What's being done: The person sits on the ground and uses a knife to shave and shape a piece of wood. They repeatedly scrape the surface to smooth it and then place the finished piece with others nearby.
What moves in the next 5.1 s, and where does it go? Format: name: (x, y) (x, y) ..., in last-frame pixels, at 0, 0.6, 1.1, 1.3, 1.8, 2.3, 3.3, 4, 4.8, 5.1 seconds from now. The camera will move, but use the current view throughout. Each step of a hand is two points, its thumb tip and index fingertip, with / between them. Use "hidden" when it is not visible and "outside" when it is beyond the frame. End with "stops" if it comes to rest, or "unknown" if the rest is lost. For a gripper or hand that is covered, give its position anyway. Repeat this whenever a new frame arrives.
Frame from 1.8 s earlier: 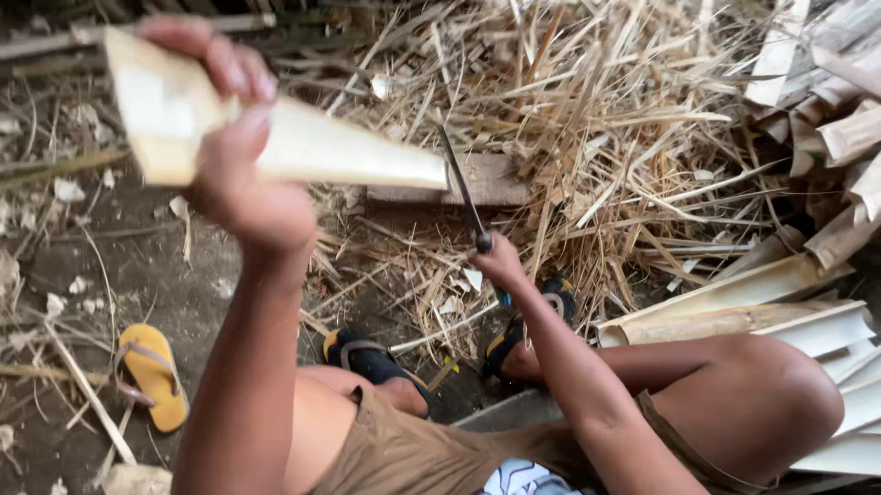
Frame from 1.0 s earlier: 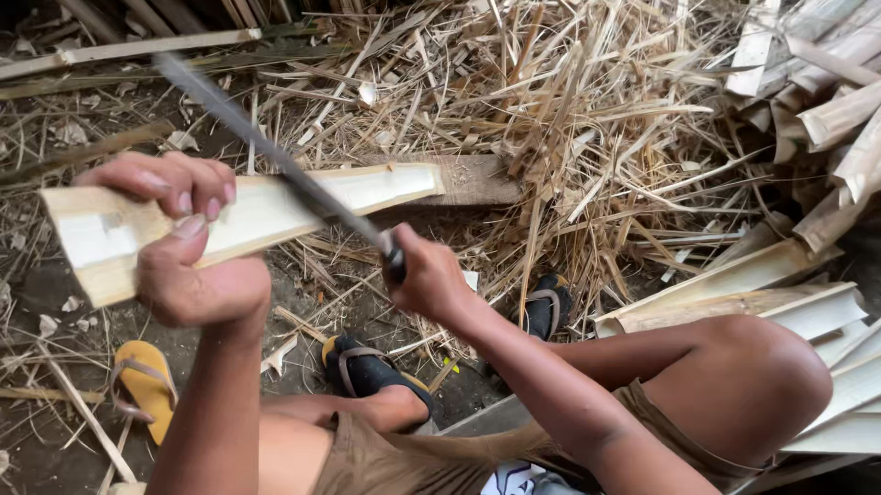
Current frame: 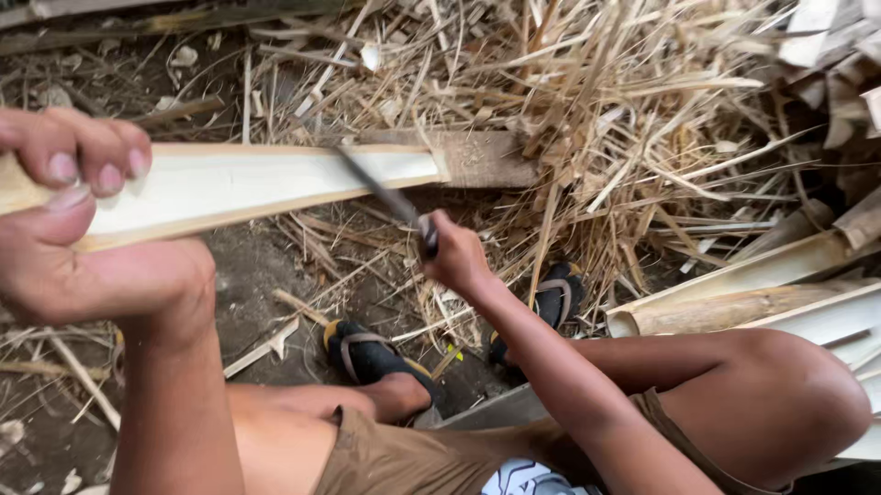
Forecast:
machete with black and blue handle: (392, 201) (465, 206) (409, 197) (400, 218) (438, 209) (448, 218) (445, 228) (484, 228) (369, 213) (445, 216)
split bamboo slat with tan back: (234, 186) (194, 212) (216, 235) (211, 228) (201, 226) (219, 209) (224, 220) (209, 196) (240, 179) (207, 180)
left hand: (90, 202)/(56, 137) outside/(23, 140) outside/(74, 212) outside/(47, 201) outside/(50, 196) (10, 173)/(80, 176) (73, 207)/(136, 220) (33, 161)/(92, 176) (178, 182)/(70, 128) (140, 167)/(34, 127)
right hand: (434, 242)/(439, 232) (473, 254)/(479, 251) (431, 256)/(437, 249) (419, 268)/(425, 260) (449, 257)/(454, 251) (464, 265)/(470, 260) (474, 274)/(478, 264) (490, 254)/(496, 245) (426, 315)/(435, 303) (459, 272)/(459, 268)

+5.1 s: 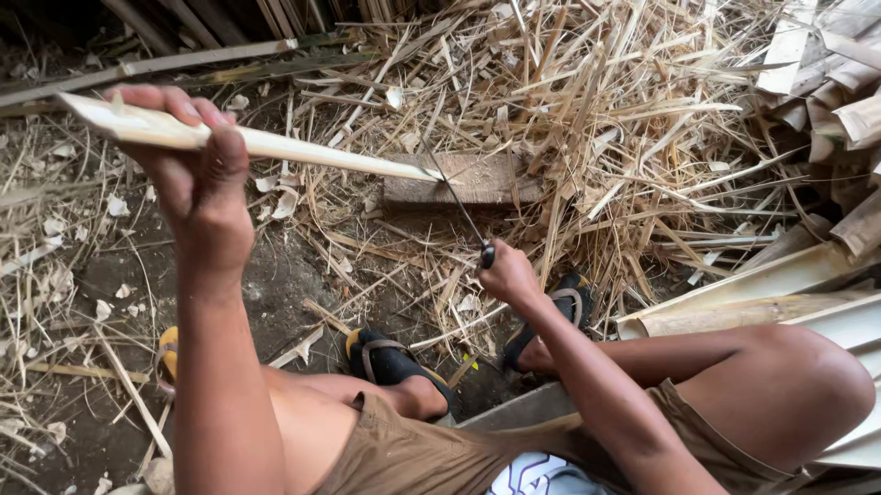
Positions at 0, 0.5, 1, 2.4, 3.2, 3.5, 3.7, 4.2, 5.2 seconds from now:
machete with black and blue handle: (465, 214) (482, 222) (408, 203) (490, 250) (458, 174) (639, 91) (459, 181) (466, 180) (572, 124)
split bamboo slat with tan back: (275, 147) (270, 158) (264, 138) (243, 113) (205, 134) (223, 135) (225, 143) (228, 130) (248, 111)
left hand: (229, 130)/(157, 98) (225, 122)/(145, 104) (201, 105)/(80, 114) (276, 83)/(298, 83) (233, 107)/(231, 101) (236, 95)/(246, 95) (245, 100)/(254, 104) (254, 95)/(257, 96) (280, 71)/(273, 63)
right hand: (478, 267)/(478, 264) (496, 263)/(502, 265) (443, 279)/(450, 270) (488, 291)/(494, 286) (470, 239)/(472, 236) (494, 195)/(500, 199) (473, 239)/(477, 238) (475, 236)/(480, 234) (492, 220)/(500, 213)

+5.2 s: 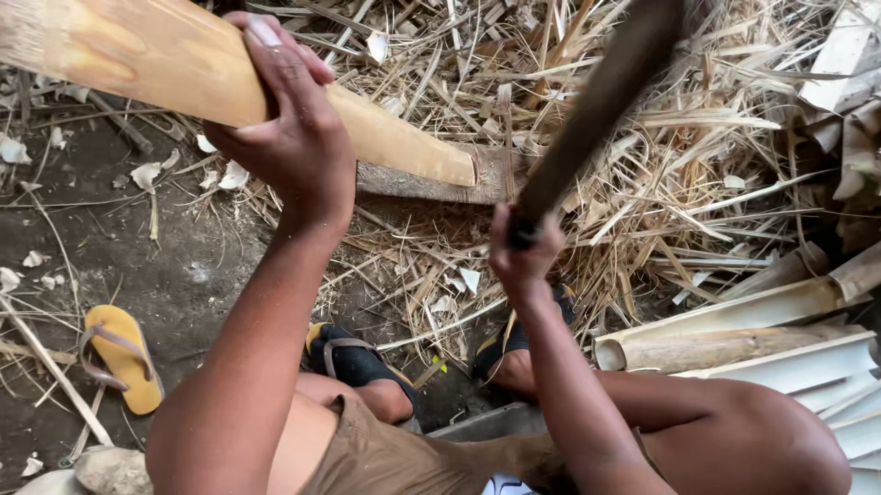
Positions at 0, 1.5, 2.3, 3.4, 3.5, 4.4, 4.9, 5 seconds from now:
machete with black and blue handle: (592, 117) (511, 139) (511, 139) (511, 139) (511, 139) (565, 115) (475, 122) (552, 115)
split bamboo slat with tan back: (234, 80) (538, 64) hidden hidden hidden hidden hidden hidden
split bamboo slat with node at end: hidden hidden hidden (563, 151) (533, 165) (401, 196) (398, 237) (411, 237)
left hand: (277, 34)/(268, 19) (582, 54)/(558, 47) (672, 327)/(667, 322) (617, 91)/(610, 88) (574, 102)/(562, 96) (355, 31)/(333, 4) (364, 93)/(300, 33) (370, 88)/(316, 40)
right hand: (495, 213)/(503, 205) (618, 231)/(636, 201) (776, 309)/(821, 329) (541, 279)/(584, 204) (530, 269)/(535, 203) (496, 228)/(526, 216) (470, 232)/(484, 229) (488, 219)/(507, 218)

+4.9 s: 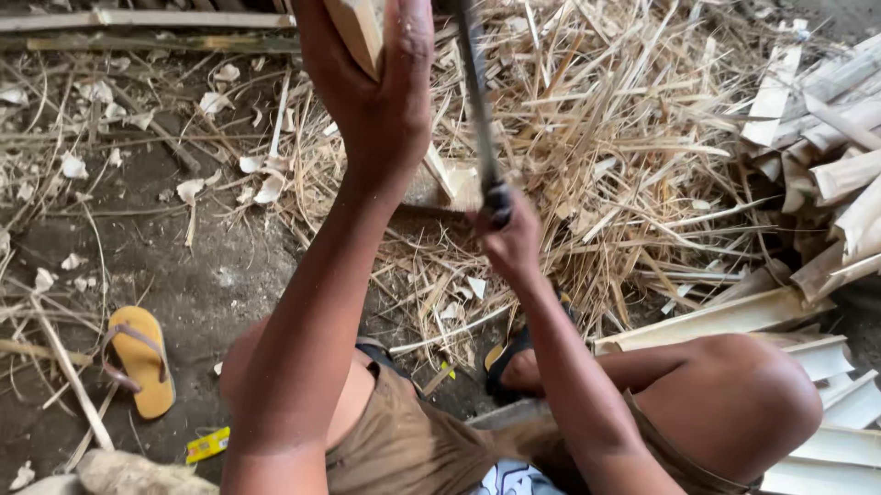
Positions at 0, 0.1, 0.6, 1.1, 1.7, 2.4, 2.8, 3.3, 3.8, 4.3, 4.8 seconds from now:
machete with black and blue handle: (480, 117) (547, 103) (476, 152) (470, 199) (481, 190) (476, 159) (486, 144) (460, 175) (447, 175) (439, 161) (447, 193)
split bamboo slat with node at end: (424, 148) (435, 150) (434, 153) (383, 113) (403, 130) (489, 187) (493, 195) (490, 197) (458, 186) (392, 119) (343, 132)
left hand: (410, 14)/outside (415, 11)/outside (412, 21)/outside (351, 29)/outside (367, 53)/(318, 0) (468, 190)/(443, 200) (458, 203)/(437, 212) (473, 208)/(436, 213) (436, 175)/(407, 186) (328, 82)/(296, 81) (243, 100)/(196, 84)
right hand: (474, 212)/(486, 209) (492, 188)/(509, 187) (472, 235)/(478, 233) (470, 256)/(474, 253) (481, 248)/(492, 239) (490, 271)/(510, 249) (503, 274)/(523, 266) (487, 263)/(508, 254) (474, 248)/(491, 243) (465, 224)/(470, 219) (457, 225)/(461, 213)

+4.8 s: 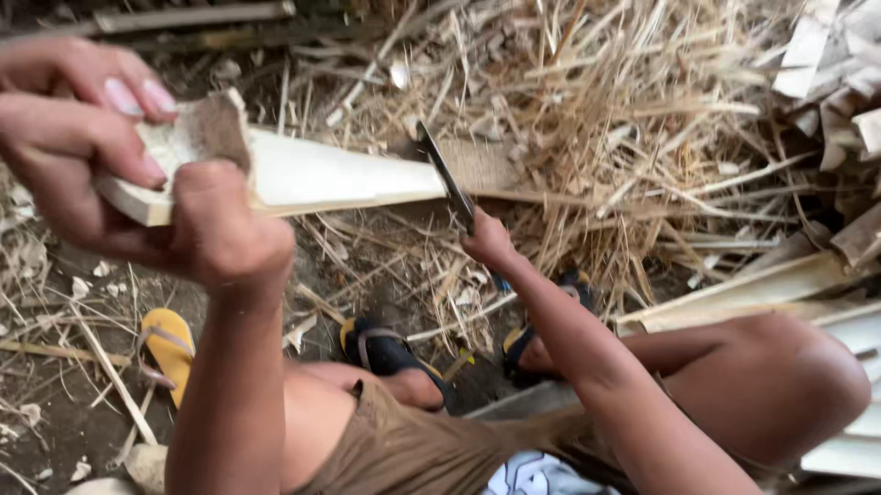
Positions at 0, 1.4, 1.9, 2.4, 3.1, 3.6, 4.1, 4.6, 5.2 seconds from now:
machete with black and blue handle: (457, 195) (453, 193) (465, 205) (428, 188) (418, 179) (440, 196) (453, 202) (403, 201) (410, 198)
split bamboo slat with node at end: (303, 176) (251, 147) (346, 176) (429, 255) (422, 239) (347, 215) (299, 211) (315, 217) (273, 203)
left hand: (192, 159)/(136, 153) (121, 130)/(145, 165) (272, 159)/(241, 160) (423, 336)/(371, 312) (405, 297)/(357, 287) (276, 240)/(239, 234) (207, 218)/(164, 211) (235, 252)/(187, 241) (164, 226)/(112, 205)
right hand: (468, 228)/(473, 216) (461, 245)/(464, 237) (471, 249)/(479, 243) (461, 283)/(479, 273) (458, 267)/(472, 260) (460, 246)/(459, 240) (460, 242)/(461, 235) (428, 269)/(439, 259) (451, 259)/(454, 260)

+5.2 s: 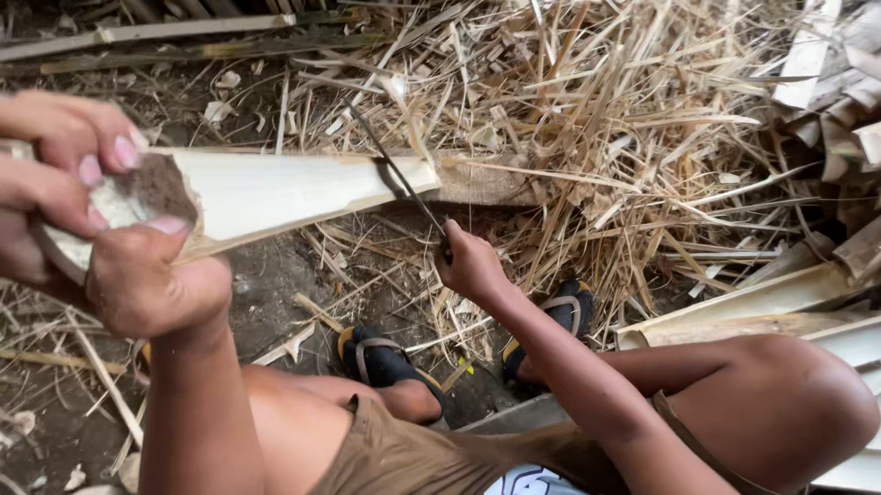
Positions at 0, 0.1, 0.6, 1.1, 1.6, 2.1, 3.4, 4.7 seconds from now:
machete with black and blue handle: (407, 187) (443, 203) (481, 129) (475, 124) (443, 161) (553, 193) (437, 191) (466, 165)
split bamboo slat with node at end: (262, 193) (259, 179) (307, 138) (312, 110) (304, 139) (267, 129) (293, 196) (256, 167)
left hand: (147, 217)/(91, 195) (139, 199)/(92, 181) (185, 86)/(168, 105) (199, 65)/(144, 56) (208, 54)/(108, 23) (66, 21)/outside (78, 182)/(181, 182) outside/(104, 132)
right hand: (449, 249)/(452, 249) (455, 240)/(459, 237) (463, 218)/(476, 217) (459, 207)/(471, 205) (458, 227)/(470, 219) (533, 233)/(545, 231) (471, 261)/(480, 254) (476, 217)/(483, 211)

